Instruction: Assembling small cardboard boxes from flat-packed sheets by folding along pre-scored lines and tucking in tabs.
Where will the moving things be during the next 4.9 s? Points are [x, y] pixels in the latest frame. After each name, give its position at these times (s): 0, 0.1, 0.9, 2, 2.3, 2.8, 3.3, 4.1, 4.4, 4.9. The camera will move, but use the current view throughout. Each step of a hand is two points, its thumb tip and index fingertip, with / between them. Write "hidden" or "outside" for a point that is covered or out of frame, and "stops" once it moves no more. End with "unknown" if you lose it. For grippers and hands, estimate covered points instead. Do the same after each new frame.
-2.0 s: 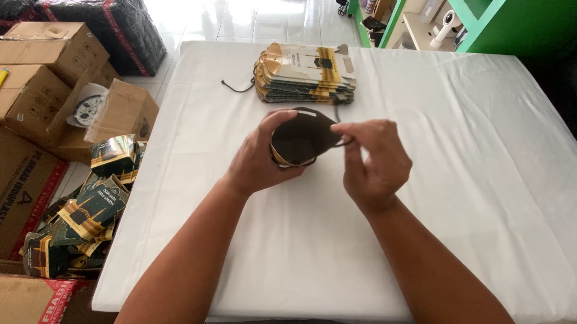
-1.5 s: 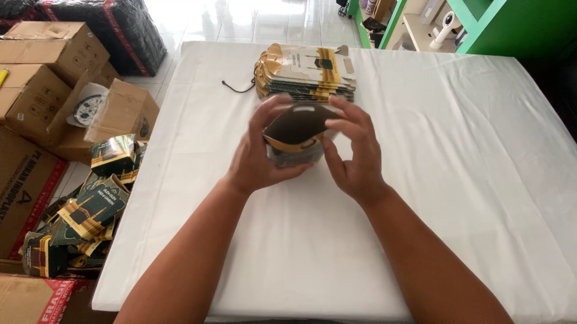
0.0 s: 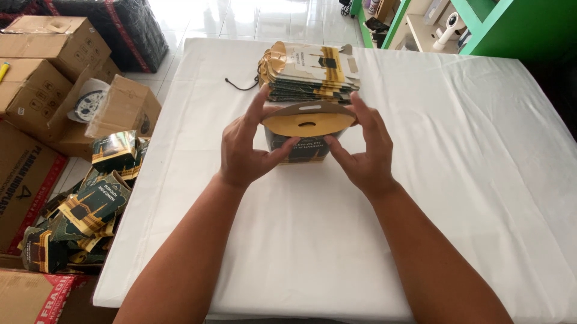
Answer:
dark green and gold gift box: [304, 134] [304, 136] [306, 139] [305, 134] [313, 126] [127, 79] [46, 191] [83, 131] stops
white and gold gift box: [311, 61] [311, 61] [311, 61] [311, 61] [311, 61] [311, 61] [311, 61] [311, 61] [309, 66] [350, 75]
left hand: [298, 134]/[275, 92] [299, 135]/[288, 112] [269, 109]/[278, 142] [281, 114]/[293, 119] [312, 147]/[293, 119] [154, 82]/[126, 73] outside [286, 131]/[284, 128] [281, 129]/[278, 128] [274, 118]/[278, 121]
right hand: [327, 134]/[350, 98] [325, 135]/[339, 109] [351, 123]/[355, 102] [312, 158]/[323, 131] [321, 129]/[327, 128] [320, 132]/[315, 136] [315, 147]/[312, 154] [316, 108]/[319, 103] [319, 89]/[319, 87] [390, 66]/[381, 69]

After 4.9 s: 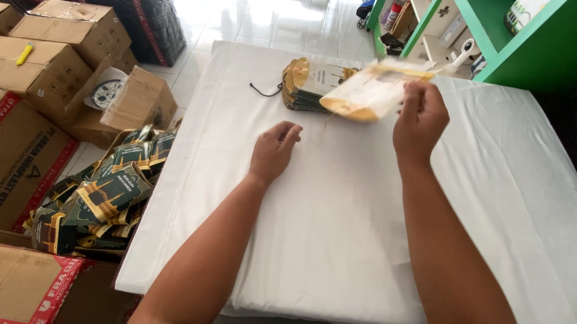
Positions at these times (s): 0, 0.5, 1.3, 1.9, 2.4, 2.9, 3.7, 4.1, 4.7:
white and gold gift box: [374, 92] [324, 131] [323, 141] [322, 133] [328, 145] [329, 147] [334, 141] [336, 141] [338, 138]
left hand: [297, 125]/[299, 128] [304, 129]/[304, 124] [319, 154]/[298, 103] [333, 166]/[297, 102] [311, 178]/[286, 132] [310, 156]/[319, 146] [329, 170]/[329, 149] [326, 165]/[326, 152] [321, 168]/[315, 141]
right hand: [413, 88]/[404, 90] [350, 144]/[360, 120] [340, 153]/[341, 118] [335, 158]/[352, 133] [337, 161]/[343, 144] [340, 158]/[332, 148] [325, 175]/[351, 142] [335, 165]/[336, 155] [314, 176]/[339, 155]

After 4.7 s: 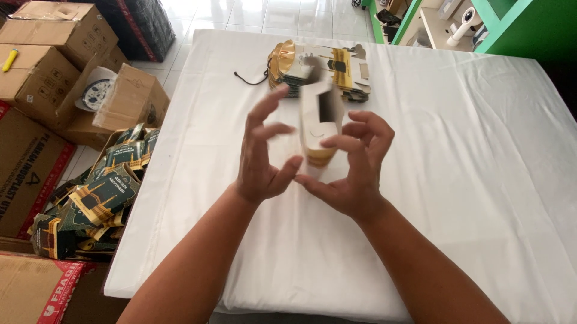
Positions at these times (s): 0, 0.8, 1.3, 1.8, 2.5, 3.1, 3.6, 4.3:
white and gold gift box: [320, 126] [320, 134] [318, 133] [315, 131] [326, 140] [326, 137] [326, 135] [313, 133]
left hand: [300, 161]/[293, 132] [324, 168]/[322, 139] [312, 158]/[304, 137] [309, 154]/[312, 148] [309, 149]/[313, 141] [313, 154]/[292, 153] [313, 152]/[293, 152] [319, 154]/[326, 135]
right hand: [298, 170]/[323, 145] [331, 158]/[318, 149] [326, 151]/[328, 150] [324, 156]/[315, 150] [321, 148]/[328, 136] [330, 133]/[330, 137] [331, 137]/[330, 139] [326, 139]/[330, 139]

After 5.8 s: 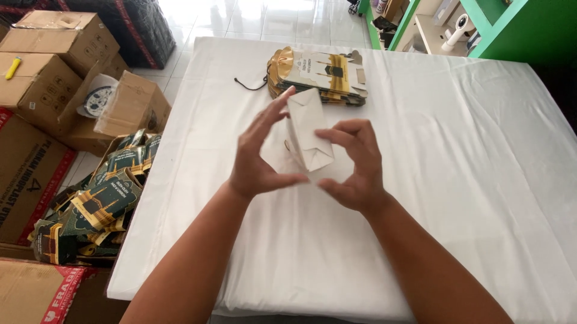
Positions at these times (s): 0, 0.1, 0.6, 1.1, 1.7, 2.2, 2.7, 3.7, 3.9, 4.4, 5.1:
white and gold gift box: [308, 133] [312, 136] [319, 143] [320, 141] [311, 141] [317, 146] [317, 110] [309, 135] [314, 143] [310, 132] [315, 137]
left hand: [315, 185]/[285, 93] [326, 182]/[292, 96] [322, 182]/[320, 145] [325, 178]/[311, 140] [309, 158]/[290, 117] [302, 183]/[300, 137] [291, 128]/[259, 99] [323, 157]/[286, 102] [322, 166]/[305, 112] [328, 160]/[285, 97] [310, 141]/[308, 121]
right hand: [315, 189]/[319, 130] [340, 188]/[322, 127] [356, 155]/[334, 120] [328, 140]/[335, 119] [319, 156]/[344, 112] [327, 167]/[344, 134] [339, 126]/[380, 104] [364, 131]/[359, 110] [352, 143]/[339, 131] [344, 150]/[342, 119] [323, 144]/[330, 123]

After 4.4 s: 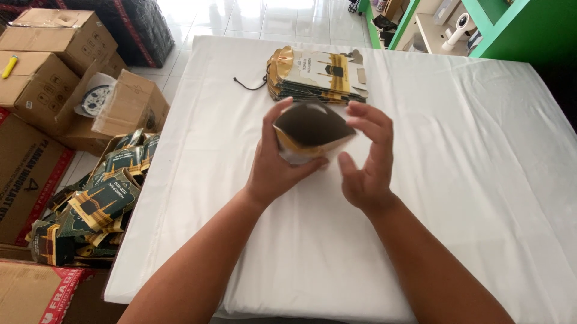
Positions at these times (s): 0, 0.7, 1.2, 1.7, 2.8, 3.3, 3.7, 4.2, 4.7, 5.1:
white and gold gift box: [311, 133] [316, 137] [315, 137] [315, 137] [317, 146] [318, 149] [316, 126] [286, 82] [71, 139] [86, 150]
left hand: [329, 162]/[286, 97] [312, 142]/[309, 122] [302, 136]/[296, 121] [301, 135]/[295, 120] [298, 135]/[311, 129] [283, 130]/[309, 135] [308, 146]/[294, 131] [265, 115]/[241, 94] [6, 160]/outside [208, 120]/[196, 105]
right hand: [346, 152]/[344, 120] [324, 145]/[331, 124] [335, 141]/[345, 120] [335, 139]/[351, 110] [342, 136]/[327, 132] [363, 137]/[330, 138] [336, 130]/[341, 136] [338, 133]/[331, 133] [328, 142]/[323, 148] [325, 143]/[321, 147]

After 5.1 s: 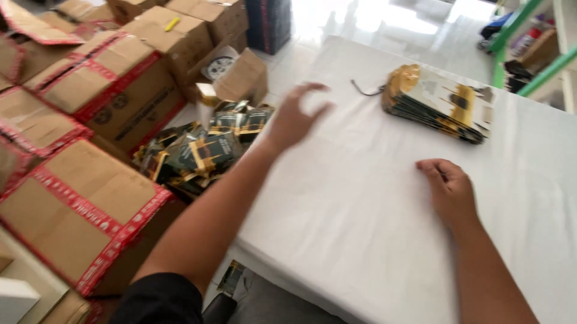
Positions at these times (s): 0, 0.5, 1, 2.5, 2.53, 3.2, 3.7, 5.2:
white and gold gift box: [444, 97] [444, 97] [443, 93] [444, 150] [446, 151] [444, 165] [447, 155] [445, 156]
left hand: [330, 104]/[325, 89] [393, 150]/[398, 141] [396, 149]/[398, 140] [449, 186]/[419, 106] [451, 186]/[418, 107] [413, 153]/[422, 151] [425, 142]/[427, 128] [418, 146]/[430, 102]
right hand: [427, 163]/[419, 166] [429, 151]/[443, 137] [473, 113]/[473, 121] [448, 172]/[460, 149] [448, 173]/[462, 150] [461, 177]/[465, 167] [460, 191]/[464, 166] [436, 180]/[465, 179]

